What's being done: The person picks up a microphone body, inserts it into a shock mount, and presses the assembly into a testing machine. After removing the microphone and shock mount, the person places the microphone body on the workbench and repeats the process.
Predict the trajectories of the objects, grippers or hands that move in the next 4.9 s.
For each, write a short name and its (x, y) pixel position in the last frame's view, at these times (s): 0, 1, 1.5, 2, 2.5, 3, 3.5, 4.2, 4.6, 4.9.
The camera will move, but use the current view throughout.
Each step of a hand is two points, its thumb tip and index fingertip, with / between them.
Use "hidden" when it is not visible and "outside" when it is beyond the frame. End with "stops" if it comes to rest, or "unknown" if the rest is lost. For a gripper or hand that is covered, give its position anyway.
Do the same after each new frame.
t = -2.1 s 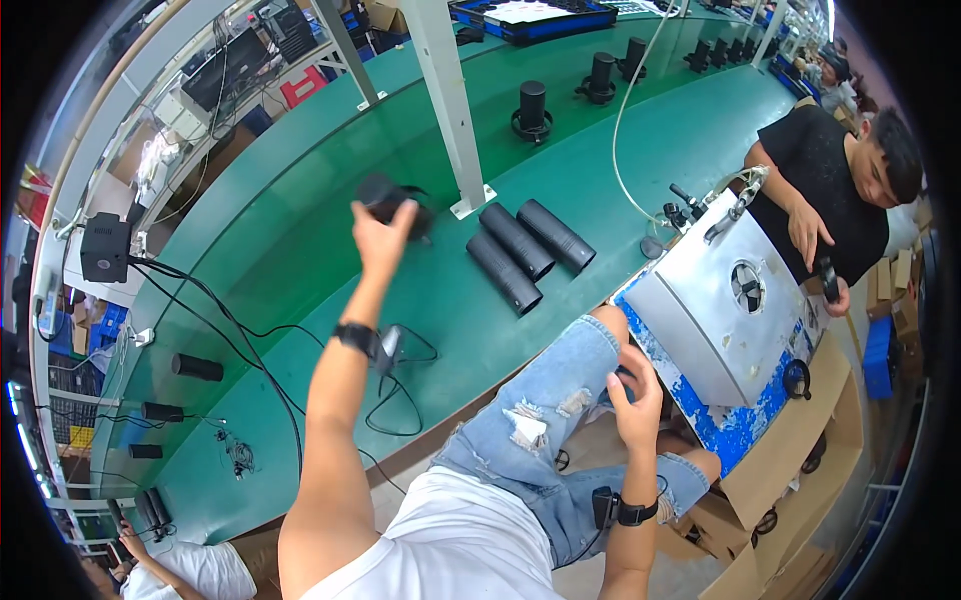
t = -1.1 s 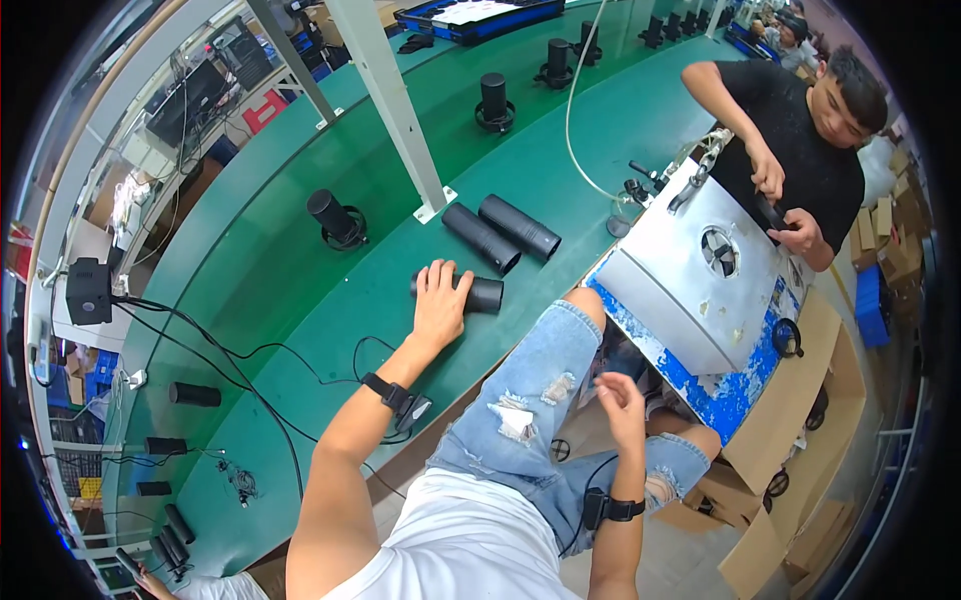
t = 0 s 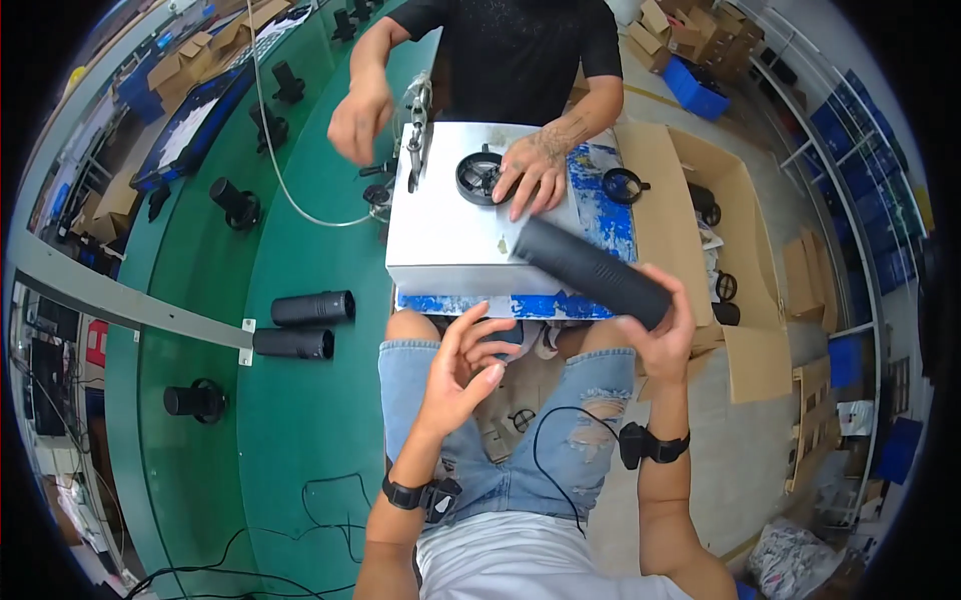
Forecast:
black cylindrical microphone body: (593, 273) (556, 339) (549, 277) (513, 141) (496, 152) (500, 151) (497, 150) (576, 19) (282, 353) (196, 406)
black ring shock mount: (483, 177) (483, 177) (483, 177) (483, 177) (483, 177) (483, 177) (483, 177) (490, 52) (298, 352) (215, 408)
left hand: (499, 369)/(480, 304) (508, 368)/(510, 308) (516, 335)/(503, 261) (505, 315)/(520, 300) (509, 318)/(521, 308) (509, 317)/(520, 308) (380, 151)/(372, 149) (340, 177)/(327, 151) (332, 373)/(301, 351) (192, 396)/(180, 403)
right hand: (619, 328)/(642, 275) (603, 374)/(621, 291) (611, 308)/(601, 228) (511, 129)/(516, 114) (478, 144)/(500, 137) (483, 147)/(492, 145) (480, 146)/(494, 143) (539, 1)/(525, 10) (426, 378)/(431, 320) (487, 357)/(492, 340)

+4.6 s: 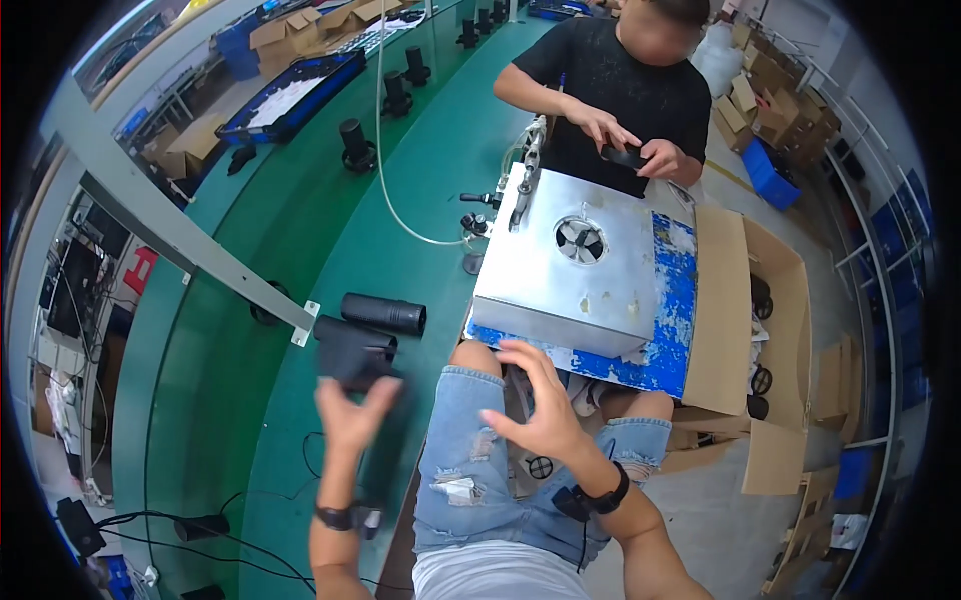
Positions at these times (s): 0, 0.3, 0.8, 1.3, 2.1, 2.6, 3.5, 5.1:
black cylindrical microphone body: (353, 357) (227, 373) (229, 360) stops
black ring shock mount: (360, 357) (246, 382) (262, 360) stops
left hand: (388, 385)/(360, 356) (224, 363)/(208, 364) (286, 396)/(258, 390) (310, 406)/(287, 394) (298, 404)/(277, 392) (299, 404)/(277, 391) (302, 403)/(281, 391) (217, 401)/(196, 393)
right hand: (485, 413)/(504, 361) (532, 403)/(539, 387) (518, 409)/(523, 392) (611, 329)/(558, 311) (712, 273)/(700, 216) (717, 277)/(700, 218) (757, 227)/(726, 159) (718, 336)/(670, 289)

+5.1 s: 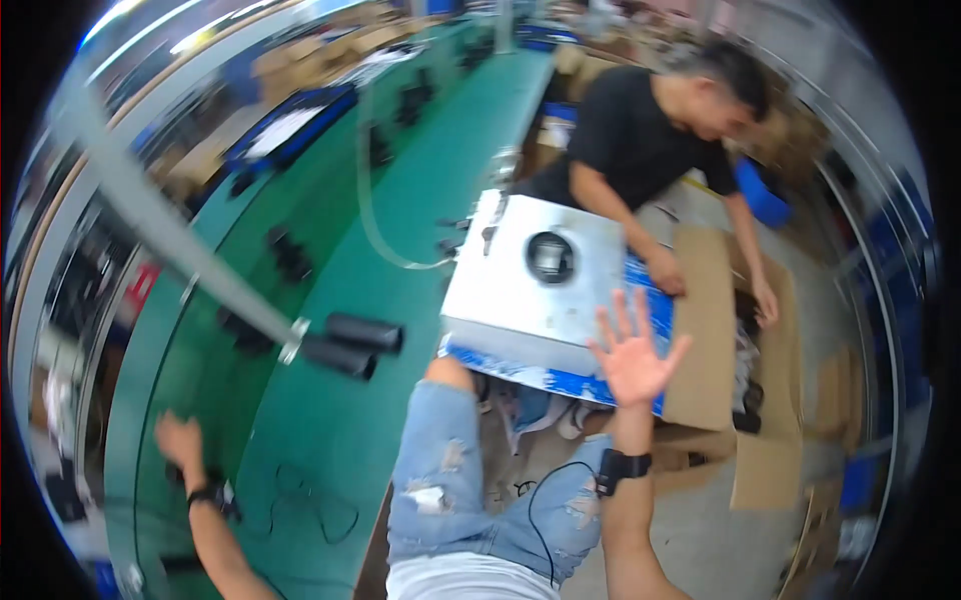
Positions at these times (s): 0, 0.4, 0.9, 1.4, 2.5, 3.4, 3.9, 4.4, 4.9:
black cylindrical microphone body: (209, 492) (209, 492) (234, 433) (536, 467) (580, 342) (587, 295) (587, 281) (565, 230) (571, 232)
left hand: (209, 397)/(189, 388) (175, 454)/(164, 452) (195, 406)/(188, 408) (488, 413)/(489, 398) (520, 362)/(547, 357) (528, 308)/(545, 305) (514, 311)/(562, 346) (538, 371)/(550, 381) (529, 361)/(541, 365)
right hand: (701, 339)/(649, 293) (668, 302)/(639, 283) (617, 318)/(576, 329) (479, 441)/(452, 413) (654, 329)/(620, 283) (632, 258)/(610, 244) (633, 242)/(609, 217) (547, 215)/(573, 201) (550, 221)/(561, 209)

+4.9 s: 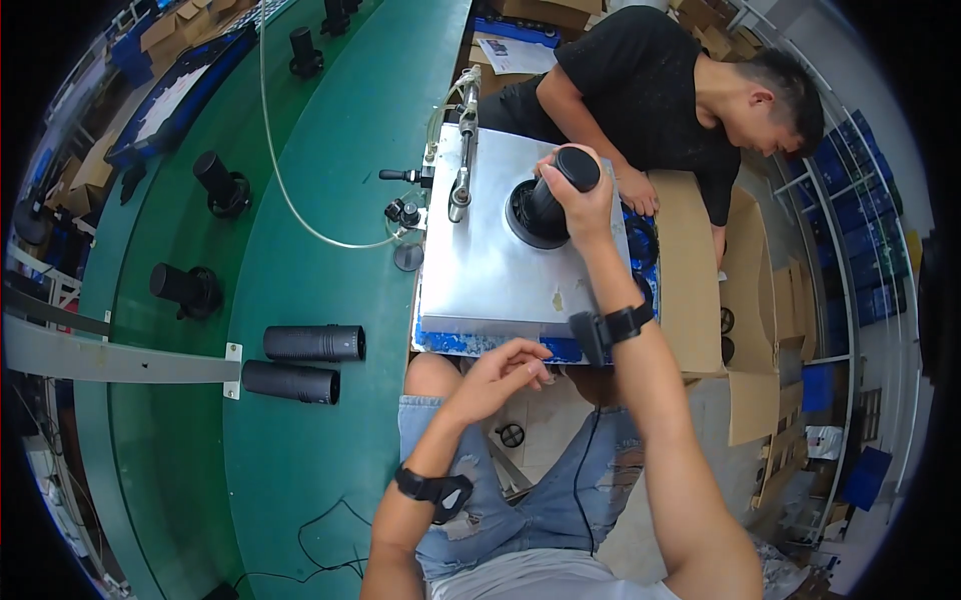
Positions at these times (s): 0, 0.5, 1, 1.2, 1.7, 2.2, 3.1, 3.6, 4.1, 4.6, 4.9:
black cylindrical microphone body: (562, 186) (568, 182) (661, 152) (510, 181) (240, 500) (178, 450) (176, 439) stops
black cylindrical microphone body: outside outside outside outside outside outside outside outside (205, 576) (382, 537) (578, 415)
black ring shock mount: (538, 213) (538, 213) (623, 163) (449, 304) (256, 473) (203, 445) stops
left hand: (535, 358)/(545, 354) (398, 160)/(384, 175) (371, 239)/(360, 210) (435, 377)/(361, 306) (247, 465)/(211, 457) (185, 428)/(165, 447) (301, 407)/(275, 394) (301, 414)/(283, 403) (184, 551)/(170, 561) (320, 456)/(322, 432) (505, 398)/(479, 325)
right hand: (538, 175)/(549, 158) (540, 163)/(564, 159) (645, 123)/(663, 98) (542, 312)/(674, 111) (474, 456)/(474, 427) (472, 438)/(473, 422) (472, 441)/(475, 424) (477, 432)/(478, 414) (479, 430)/(480, 418) (486, 419)/(465, 406) (603, 383)/(519, 366)

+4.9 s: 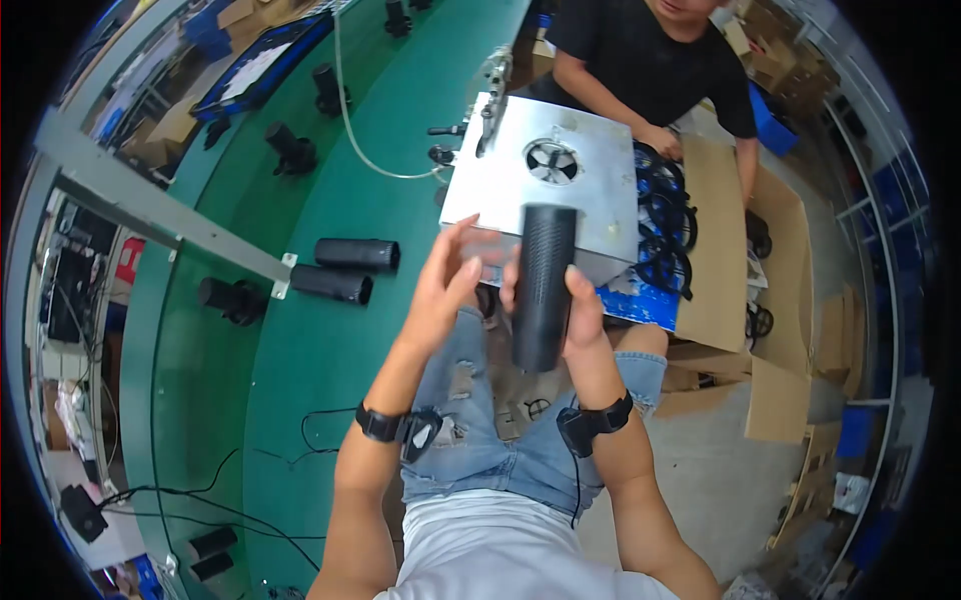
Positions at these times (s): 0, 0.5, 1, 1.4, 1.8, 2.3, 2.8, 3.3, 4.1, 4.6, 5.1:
black cylindrical microphone body: (227, 297) (227, 297) (227, 297) (227, 297) (227, 297) (227, 297) (243, 265) (243, 252) (263, 220) stops
black cylindrical microphone body: (544, 288) (602, 242) (602, 187) (538, 307) (334, 304) (309, 359) stops
black cylindrical microphone body: (212, 541) (212, 541) (212, 541) (212, 541) (212, 541) (212, 541) (212, 541) (212, 541) (212, 541) (212, 541) (178, 484)
black ring shock mount: (245, 303) (245, 303) (245, 303) (245, 303) (245, 303) (245, 303) (262, 277) (262, 263) (279, 223) stops
left hand: (485, 268)/(478, 217) (528, 278)/(553, 275) (535, 306)/(540, 299) (552, 324)/(550, 280) (342, 287)/(341, 287) (314, 322)/(305, 320) (257, 280)/(268, 281) (259, 270)/(264, 271) (264, 367)/(250, 364) (228, 425)/(198, 420) (198, 455)/(175, 455)
right hand: (575, 271)/(509, 258) (637, 233)/(620, 182) (623, 168)/(617, 134) (543, 294)/(553, 257) (561, 305)/(553, 297) (559, 306)/(555, 295) (563, 311)/(560, 301) (554, 312)/(553, 303) (549, 318)/(546, 306) (546, 315)/(542, 303) (542, 312)/(537, 303)

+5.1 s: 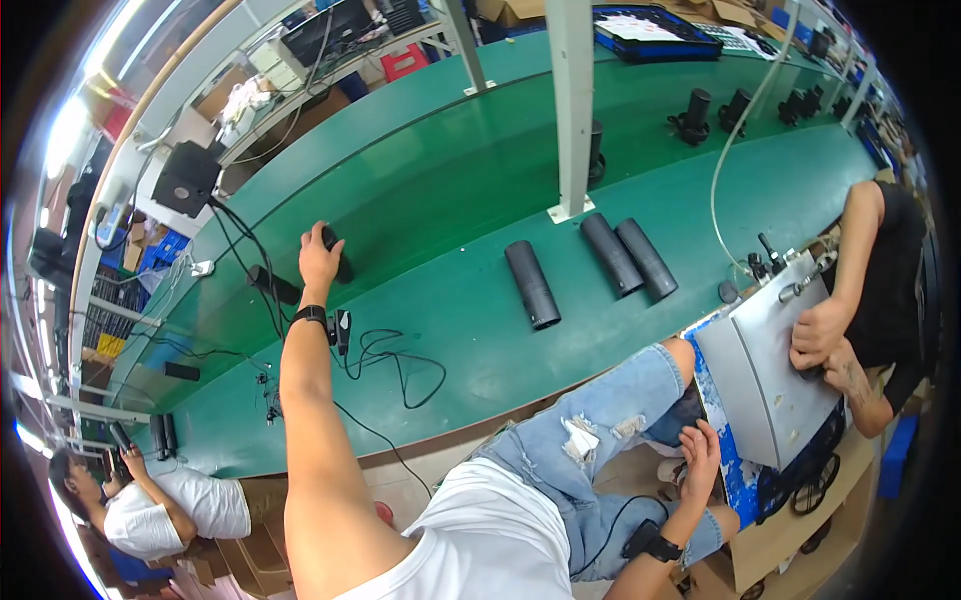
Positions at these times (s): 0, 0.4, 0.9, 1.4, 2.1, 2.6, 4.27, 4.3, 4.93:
black cylindrical microphone body: (335, 253) (678, 346) (782, 431) (849, 367) (833, 362) (831, 357) (465, 193) (464, 190) (475, 187)
black ring shock mount: (812, 364) (812, 364) (812, 364) (812, 364) (812, 364) (812, 364) (477, 214) (476, 211) (483, 204)
left hand: (346, 240)/(326, 220) (654, 284)/(686, 255) (722, 443)/(743, 413) (709, 414)/(710, 428) (724, 392)/(729, 402) (777, 274)/(782, 272) (484, 200)/(450, 189) (485, 197)/(451, 186) (333, 243)/(303, 227)
right hand: (701, 434)/(701, 423) (715, 370)/(696, 345) (804, 454)/(811, 398) (864, 367)/(878, 348) (836, 344)/(852, 342) (830, 340)/(846, 338) (661, 424)/(672, 415) (665, 423)/(676, 414) (681, 426)/(688, 418)

